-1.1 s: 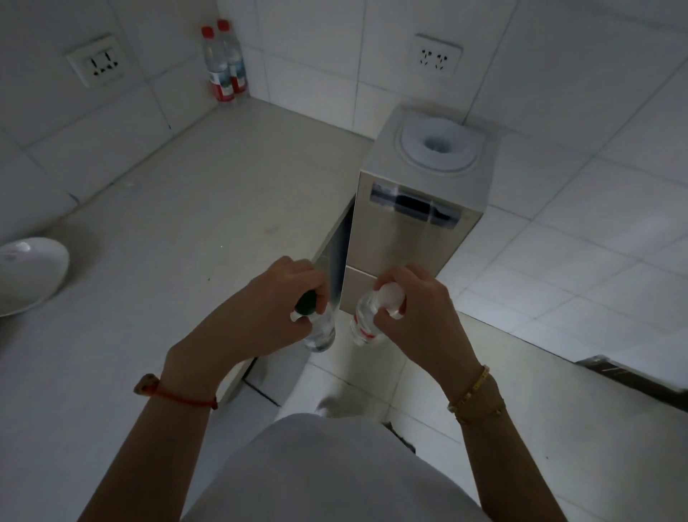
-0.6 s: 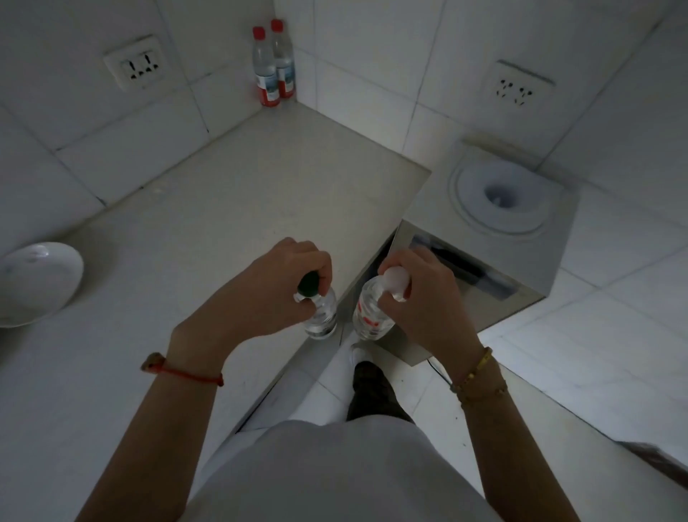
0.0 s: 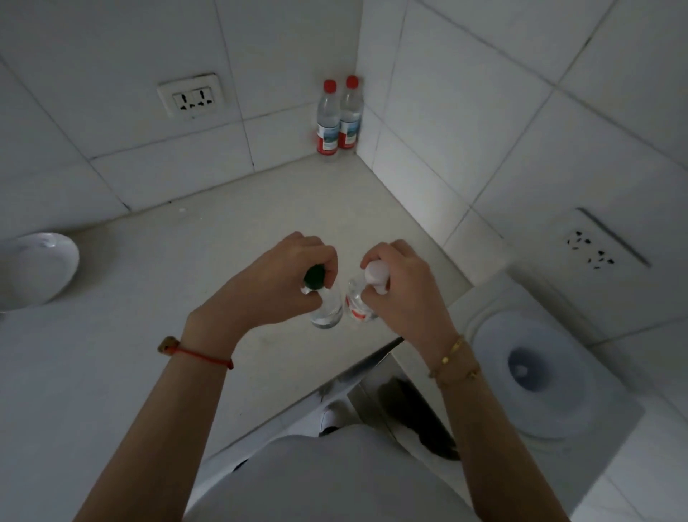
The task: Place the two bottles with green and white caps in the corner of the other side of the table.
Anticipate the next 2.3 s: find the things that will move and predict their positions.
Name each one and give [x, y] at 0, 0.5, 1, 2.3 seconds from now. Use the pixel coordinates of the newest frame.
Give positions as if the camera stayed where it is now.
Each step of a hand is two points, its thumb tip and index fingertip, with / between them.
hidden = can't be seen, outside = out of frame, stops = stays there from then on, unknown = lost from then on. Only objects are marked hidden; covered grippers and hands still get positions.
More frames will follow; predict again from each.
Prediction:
clear bottle with green cap: [324, 302] [340, 214] [336, 149] [342, 126]
clear bottle with white cap: [363, 296] [372, 213] [363, 152] [360, 120]
left hand: [314, 296]/[327, 286] [334, 207]/[344, 195] [329, 138]/[335, 130] [341, 112]/[347, 97]
right hand: [370, 290]/[368, 269] [372, 205]/[371, 184] [361, 141]/[361, 124] [363, 104]/[358, 90]

